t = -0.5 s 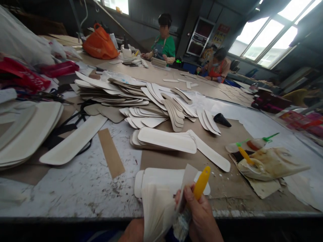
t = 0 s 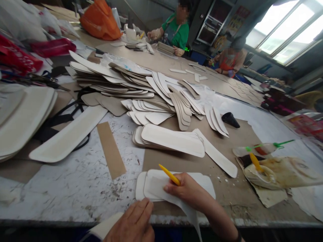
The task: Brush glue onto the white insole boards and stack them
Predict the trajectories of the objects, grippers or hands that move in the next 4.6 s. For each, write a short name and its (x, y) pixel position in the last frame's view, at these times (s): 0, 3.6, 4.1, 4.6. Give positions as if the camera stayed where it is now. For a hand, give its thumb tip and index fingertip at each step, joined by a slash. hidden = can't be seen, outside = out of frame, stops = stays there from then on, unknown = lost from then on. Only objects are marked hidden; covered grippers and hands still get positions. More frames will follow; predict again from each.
yellow-handled glue brush: (175, 179) (225, 154) (221, 150) (210, 181)
bundle of white fabric strips: (107, 227) hidden hidden (142, 226)
white insole board: (179, 186) (175, 145) (168, 141) (172, 142)
white fabric strip: (184, 205) (175, 147) (168, 143) (172, 143)
right hand: (165, 189)/(175, 193) (210, 147)/(212, 156) (208, 143)/(208, 150) (205, 170)/(189, 176)

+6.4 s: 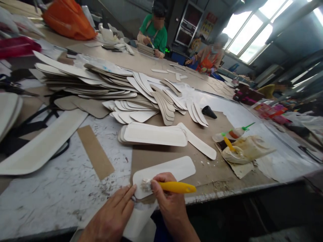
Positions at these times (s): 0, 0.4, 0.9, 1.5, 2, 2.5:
yellow-handled glue brush: (170, 187) (210, 175) (184, 187) (151, 205) (165, 190) (160, 166)
bundle of white fabric strips: (139, 223) (141, 225) (118, 200) (117, 208) (120, 192) (142, 227)
white fabric strip: hidden hidden hidden (135, 234) (155, 215) (170, 183)
left hand: (127, 207)/(135, 199) (125, 206)/(134, 201) (137, 185)/(139, 197) (141, 199)/(144, 198) (141, 208)/(140, 212) (130, 210)/(137, 214)
right hand: (156, 181)/(154, 183) (197, 167)/(196, 168) (173, 182)/(170, 191) (135, 217)/(147, 220) (152, 194)/(159, 202) (156, 177)/(166, 177)

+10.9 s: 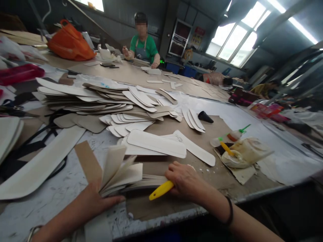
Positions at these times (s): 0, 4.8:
yellow-handled glue brush: (166, 188) (180, 190)
stack of insole boards: (149, 182) (155, 196)
right hand: (169, 186)/(170, 181) (177, 184)/(174, 185)

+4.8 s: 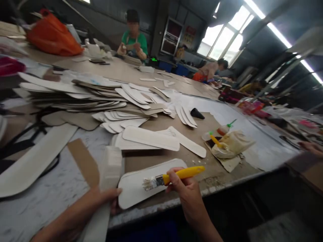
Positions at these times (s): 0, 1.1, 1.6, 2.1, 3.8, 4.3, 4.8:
yellow-handled glue brush: (174, 177) (175, 175) (197, 174) (185, 199) (148, 204) (159, 178) (140, 174)
bundle of white fabric strips: hidden (105, 191) (108, 183) hidden (108, 210) (94, 225) (80, 240)
white fabric strip: hidden hidden hidden hidden (134, 192) (169, 198) (157, 186)
right hand: (171, 171)/(168, 174) (166, 172)/(167, 173) (188, 169)/(185, 169) (175, 195)/(170, 191) (134, 199)/(136, 202) (149, 187)/(158, 193) (137, 185)/(145, 183)

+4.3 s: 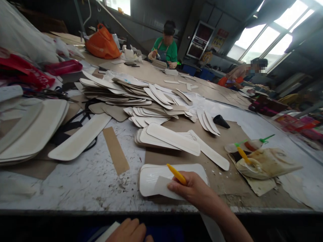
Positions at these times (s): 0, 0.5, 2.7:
yellow-handled glue brush: (180, 178) (160, 170) (212, 177)
bundle of white fabric strips: (121, 203) (109, 212) (149, 219)
white fabric strip: (189, 200) (176, 185) (173, 181)
right hand: (169, 184)/(178, 193) (156, 179)/(165, 180) (208, 175)/(203, 172)

